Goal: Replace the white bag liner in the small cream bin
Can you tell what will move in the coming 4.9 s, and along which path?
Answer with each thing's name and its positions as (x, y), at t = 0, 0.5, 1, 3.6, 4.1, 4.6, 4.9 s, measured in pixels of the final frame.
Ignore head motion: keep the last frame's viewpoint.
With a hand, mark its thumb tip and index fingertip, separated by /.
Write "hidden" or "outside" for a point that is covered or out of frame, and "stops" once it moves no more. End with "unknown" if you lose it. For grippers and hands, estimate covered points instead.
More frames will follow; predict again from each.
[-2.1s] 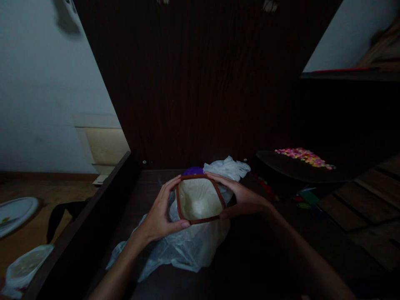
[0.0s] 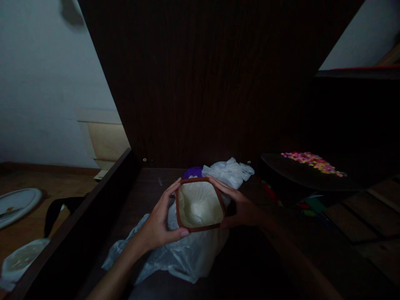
small cream bin: (200, 208) (200, 208) (197, 207) (196, 217) (198, 220) (180, 203) (166, 178)
brown bin rim ring: (201, 204) (201, 205) (199, 201) (197, 208) (200, 214) (180, 192) (165, 167)
thin white bag liner: (188, 235) (186, 235) (189, 226) (196, 217) (198, 219) (180, 203) (166, 177)
left hand: (189, 233)/(181, 184) (189, 229)/(180, 183) (185, 238)/(176, 200) (159, 201)/(170, 190) (196, 254)/(190, 200) (180, 228)/(175, 190) (167, 192)/(160, 164)
right hand: (220, 231)/(209, 179) (219, 229)/(207, 178) (220, 220)/(217, 186) unknown

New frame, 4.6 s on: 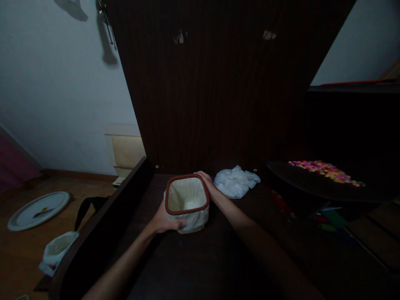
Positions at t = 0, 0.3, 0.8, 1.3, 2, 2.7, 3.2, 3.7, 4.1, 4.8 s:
small cream bin: (187, 205) (175, 182) (171, 175) stops
brown bin rim ring: (187, 194) (174, 171) (170, 164) stops
thin white bag liner: (187, 205) (175, 181) (171, 174) stops
left hand: (186, 224)/(182, 192) (175, 193)/(170, 169) (170, 183)/(166, 164) (170, 182)/(156, 162) (167, 189)/(158, 171) (200, 223)/(201, 205) (197, 232)/(202, 211) stops
right hand: (195, 170)/(193, 168) (207, 172)/(205, 174) (208, 178)/(210, 182) (202, 181)/(203, 185) (213, 198)/(213, 200) (213, 222)/(209, 206) (218, 228)/(212, 210) stops

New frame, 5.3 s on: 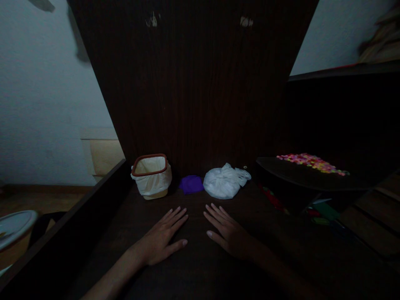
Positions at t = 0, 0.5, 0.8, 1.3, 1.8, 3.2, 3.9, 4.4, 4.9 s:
small cream bin: (152, 178) (152, 178) (152, 178) (152, 178) (152, 178) (178, 203) (209, 215) (211, 215) (209, 218)
brown bin rim ring: (150, 165) (150, 165) (150, 165) (150, 165) (150, 165) (174, 186) (209, 204) (213, 207) (202, 171)
thin white bag liner: (152, 176) (152, 176) (152, 176) (152, 176) (152, 176) (178, 201) (209, 211) (211, 210) (209, 215)
left hand: (186, 244)/(190, 217) (186, 244)/(191, 217) (186, 244)/(191, 217) (187, 243)/(191, 217) (184, 236)/(192, 215) (171, 205)/(175, 205) (210, 231)/(217, 231) (215, 230)/(224, 231) (202, 193)/(204, 190)

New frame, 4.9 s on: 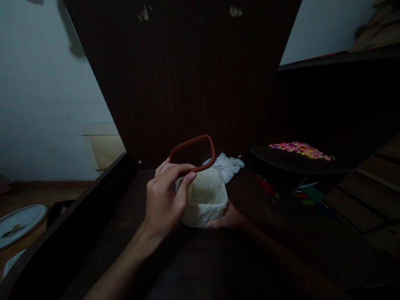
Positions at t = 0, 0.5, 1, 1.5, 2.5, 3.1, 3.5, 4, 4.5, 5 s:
brown bin rim ring: (193, 154) (143, 194) (149, 211) (151, 215) hidden hidden (151, 218) stops
thin white bag liner: (204, 197) (202, 198) (202, 199) (203, 197) (199, 199) (193, 188) (172, 152) (188, 156) (195, 149) (201, 157)
left hand: (194, 173)/(196, 171) (146, 214)/(147, 208) (149, 233)/(153, 226) (155, 225)/(156, 211) (183, 188)/(185, 190) (196, 170)/(204, 154) (170, 140)/(178, 141) (184, 148)/(186, 146) (199, 162)/(198, 154) (212, 175)/(213, 150)
right hand: (206, 227)/(207, 184) (215, 235)/(206, 192) (216, 225)/(211, 181) (221, 214)/(223, 171) (216, 179)/(212, 173) (195, 150)/(190, 147) (187, 147)/(184, 134) (201, 137)/(195, 141) (195, 137)/(193, 138) (201, 136)/(201, 136)

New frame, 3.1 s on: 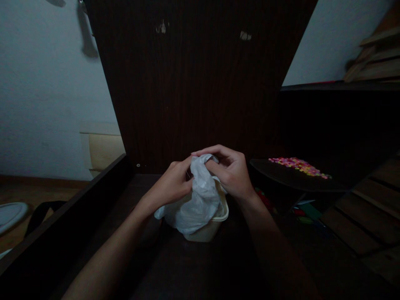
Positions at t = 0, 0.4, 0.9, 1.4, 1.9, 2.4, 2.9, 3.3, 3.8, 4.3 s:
thin white bag liner: (196, 197) (177, 158) (193, 163) (201, 157) (205, 166) (163, 156) (153, 174) (153, 176) stops
knotted white plastic bag: (230, 176) (230, 176) (230, 176) (230, 176) (230, 176) (230, 176) (230, 176) (216, 177) (218, 177) (219, 168)
left hand: (199, 179)/(208, 163) (178, 147)/(185, 148) (190, 156)/(192, 154) (203, 171)/(203, 163) (216, 186)/(219, 160) (159, 160)/(161, 149) (157, 181)/(158, 181) (156, 178)/(157, 168) (153, 184)/(149, 168) (155, 180)/(152, 169)
right hand: (202, 159)/(197, 155) (195, 156)/(190, 142) (208, 146)/(201, 149) (202, 146)/(199, 147) (208, 145)/(207, 145) (214, 146)/(210, 139) (239, 139)/(237, 138) (220, 168)/(216, 166) (219, 179)/(215, 172) (227, 158)/(225, 156)

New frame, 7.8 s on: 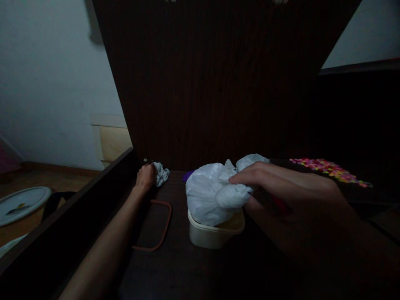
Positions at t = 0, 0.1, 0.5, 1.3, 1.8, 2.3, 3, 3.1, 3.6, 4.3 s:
thin white bag liner: (159, 174) (159, 174) (158, 173) (152, 171) stops
knotted white plastic bag: (214, 192) (217, 189) (245, 220) (216, 204) (218, 205) (214, 204) (214, 198) (214, 201) stops
right hand: (250, 195)/(231, 189) (255, 183)/(238, 177) (263, 162)/(257, 151) (223, 179)/(215, 178) (223, 183)/(213, 176) (225, 172)/(220, 171) (215, 180)/(214, 170) (215, 180)/(213, 172) (222, 176)/(214, 174) (219, 176)/(215, 175)

